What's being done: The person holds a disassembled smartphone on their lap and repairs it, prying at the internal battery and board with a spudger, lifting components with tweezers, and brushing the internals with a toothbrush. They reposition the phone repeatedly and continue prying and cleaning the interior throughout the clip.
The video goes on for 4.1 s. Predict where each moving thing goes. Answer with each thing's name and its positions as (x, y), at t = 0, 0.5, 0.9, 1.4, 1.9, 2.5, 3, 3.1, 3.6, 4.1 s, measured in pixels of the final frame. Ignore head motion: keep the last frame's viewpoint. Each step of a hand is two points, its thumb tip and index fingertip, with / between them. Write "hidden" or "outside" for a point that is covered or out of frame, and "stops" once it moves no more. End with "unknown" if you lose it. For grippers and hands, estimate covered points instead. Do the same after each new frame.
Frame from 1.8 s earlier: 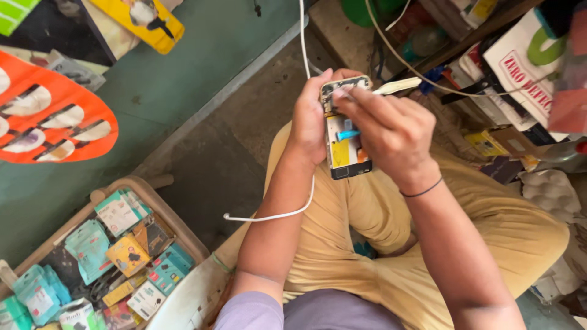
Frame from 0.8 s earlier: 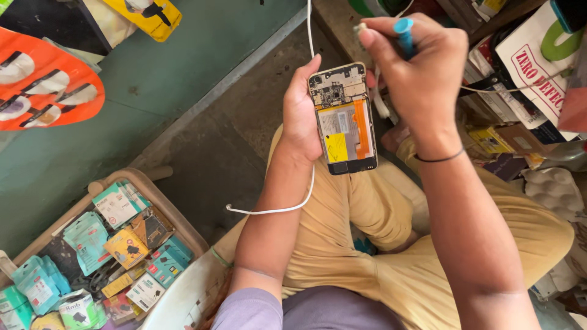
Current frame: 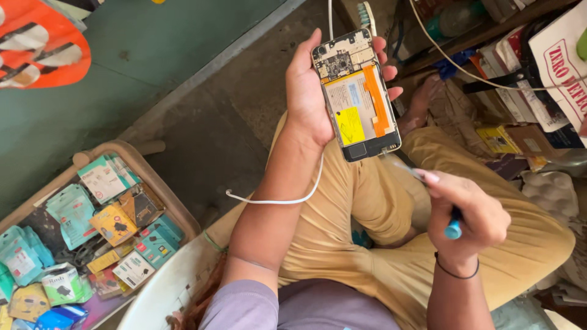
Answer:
opened smartphone: (356, 95) (356, 95) (357, 94) (320, 87) (288, 89) stops
white toothbrush: (369, 22) (368, 22) (369, 21) (335, 15) (304, 32) stops
curved metal tweezers: (417, 175) (415, 181) (416, 179) (381, 161) (334, 157) (335, 154) (332, 156) (331, 156) (334, 150) (338, 148)
small blue-capped screwdriver: (454, 225) (436, 234) (437, 231) (412, 206) (358, 196) (360, 191) (346, 195) (345, 195) (355, 185) (367, 177)
left hand: (317, 31)/(379, 41) (318, 30)/(379, 37) (320, 30)/(380, 38) (272, 7)/(343, 35) (256, 25)/(306, 47) stops
right hand: (443, 176)/(434, 172) (440, 182)/(424, 177) (437, 184)/(426, 176) (411, 173)/(391, 157) (358, 173)/(340, 151) (357, 162)/(341, 147) (349, 167)/(335, 152) (351, 167)/(336, 152) (353, 161)/(343, 147) (351, 153)/(348, 143)

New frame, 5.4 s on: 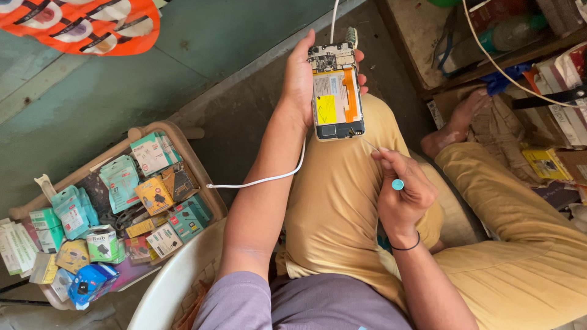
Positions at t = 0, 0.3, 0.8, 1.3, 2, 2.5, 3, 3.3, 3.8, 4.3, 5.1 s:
curved metal tweezers: (378, 151) (378, 151) (375, 158) (375, 157) (377, 160) (378, 157) (383, 153) (418, 120) (366, 115) (379, 98) (369, 105)
small blue-capped screwdriver: (397, 184) (398, 185) (397, 192) (384, 195) (387, 202) (383, 200) (397, 204) (431, 185) (373, 163) (390, 139) (388, 139)
right hand: (387, 158)/(384, 147) (389, 159)/(386, 149) (389, 163)/(384, 157) (391, 173)/(383, 155) (399, 183)/(387, 159) (406, 174)/(386, 152) (420, 166)/(396, 145) (419, 152)/(403, 142) (353, 136)/(358, 124) (374, 126)/(369, 118) (369, 131)/(369, 119)

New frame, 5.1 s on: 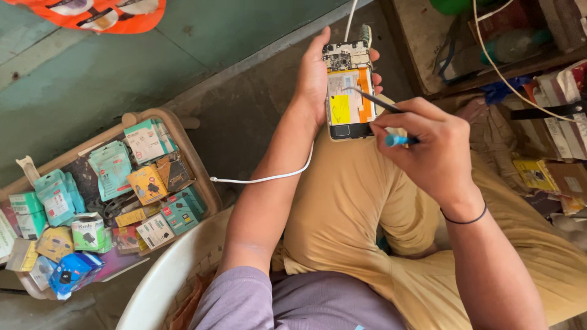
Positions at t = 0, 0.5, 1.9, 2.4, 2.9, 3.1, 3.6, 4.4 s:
opened smartphone: (349, 91) (350, 90) (349, 93) (356, 93) stops
white toothbrush: (367, 36) (366, 35) (372, 28) (382, 26) stops
curved metal tweezers: (382, 105) (370, 119) (425, 123) (391, 181) (386, 180) (388, 178) (376, 184) (418, 200)
small blue-capped screwdriver: (397, 140) (362, 154) (459, 170) (394, 233) (384, 229) (387, 233) (363, 237) (400, 204)
left hand: (325, 28)/(373, 53) (326, 27)/(375, 53) (322, 26)/(375, 53) (326, 22)/(384, 57) stops
right hand: (379, 131)/(380, 119) (360, 140)/(353, 125) (428, 147)/(432, 129) (394, 194)/(406, 190) (387, 192)/(397, 188) (392, 191)/(397, 183) (380, 199)/(373, 189) (389, 170)/(395, 169)

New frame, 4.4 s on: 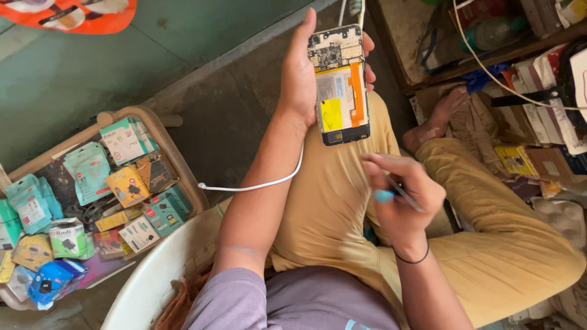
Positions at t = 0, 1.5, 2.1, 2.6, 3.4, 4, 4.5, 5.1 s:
curved metal tweezers: (402, 191) (368, 181) (397, 168) (395, 165) (373, 189) (395, 183) (411, 162) (396, 163)
small blue-capped screwdriver: (384, 195) (362, 199) (409, 187) (407, 183) (359, 199) (382, 192) (425, 177) (400, 179)
right hand: (372, 162)/(378, 160) (363, 163)/(363, 159) (380, 158)/(391, 153) (379, 153)/(388, 148) (356, 175)/(360, 160) (373, 152)/(380, 148) (389, 142)/(396, 146) (377, 142)/(385, 141)

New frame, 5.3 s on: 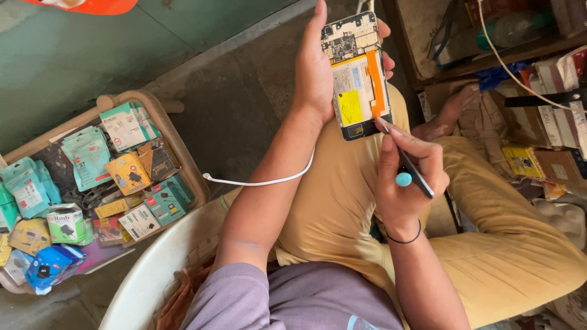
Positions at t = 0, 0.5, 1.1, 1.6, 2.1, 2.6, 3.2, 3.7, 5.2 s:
white toothbrush: (371, 6) (366, 9) (364, 10) (363, 9) (361, 6) (361, 2) stops
curved metal tweezers: (409, 165) (396, 177) (406, 171) (391, 178) (405, 164) (382, 176) (403, 161) (402, 160) (396, 172)
small blue-capped screwdriver: (404, 179) (386, 189) (403, 182) (376, 189) (399, 178) (367, 188) (406, 180) (402, 177) (380, 180)
left hand: (317, 3)/(383, 31) (311, 11)/(376, 29) (312, 13)/(378, 34) (309, 10)/(377, 33) stops
right hand: (388, 137)/(398, 138) (388, 146)/(389, 146) (391, 141)/(397, 137) (377, 143)/(382, 146) (387, 133)/(396, 136) (371, 141)/(377, 146) (385, 140)/(393, 143) (385, 137)/(393, 140) (378, 138)/(382, 146)

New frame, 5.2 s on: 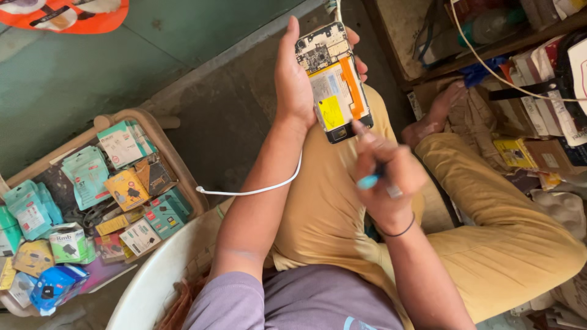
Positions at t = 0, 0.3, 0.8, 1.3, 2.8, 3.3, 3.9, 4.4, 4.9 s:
opened smartphone: (334, 82) (335, 82) (334, 83) (335, 82) (335, 83) (334, 83) (333, 75) (333, 64) (320, 62)
white toothbrush: (336, 11) (338, 13) (338, 13) (338, 14) (337, 15) (336, 14) outside outside outside
curved metal tweezers: (383, 172) (376, 175) (398, 157) (395, 156) (387, 169) (387, 161) (369, 164) (375, 138) (358, 125)
small blue-capped screwdriver: (369, 182) (365, 185) (410, 169) (403, 166) (378, 181) (385, 173) (358, 172) (366, 143) (348, 130)
left hand: (289, 20)/(352, 39) (290, 19)/(353, 40) (290, 21)/(354, 40) (290, 20)/(354, 39) (289, 21)/(352, 39) (289, 21)/(351, 40) (288, 5)/(353, 26) outside outside
right hand: (364, 140)/(368, 148) (366, 141)/(371, 146) (378, 140)/(388, 142) (374, 139)/(385, 142) (364, 139)/(371, 140) (368, 136)/(377, 140) (358, 140)/(359, 140) (357, 119)/(366, 121) (341, 122)/(343, 109)

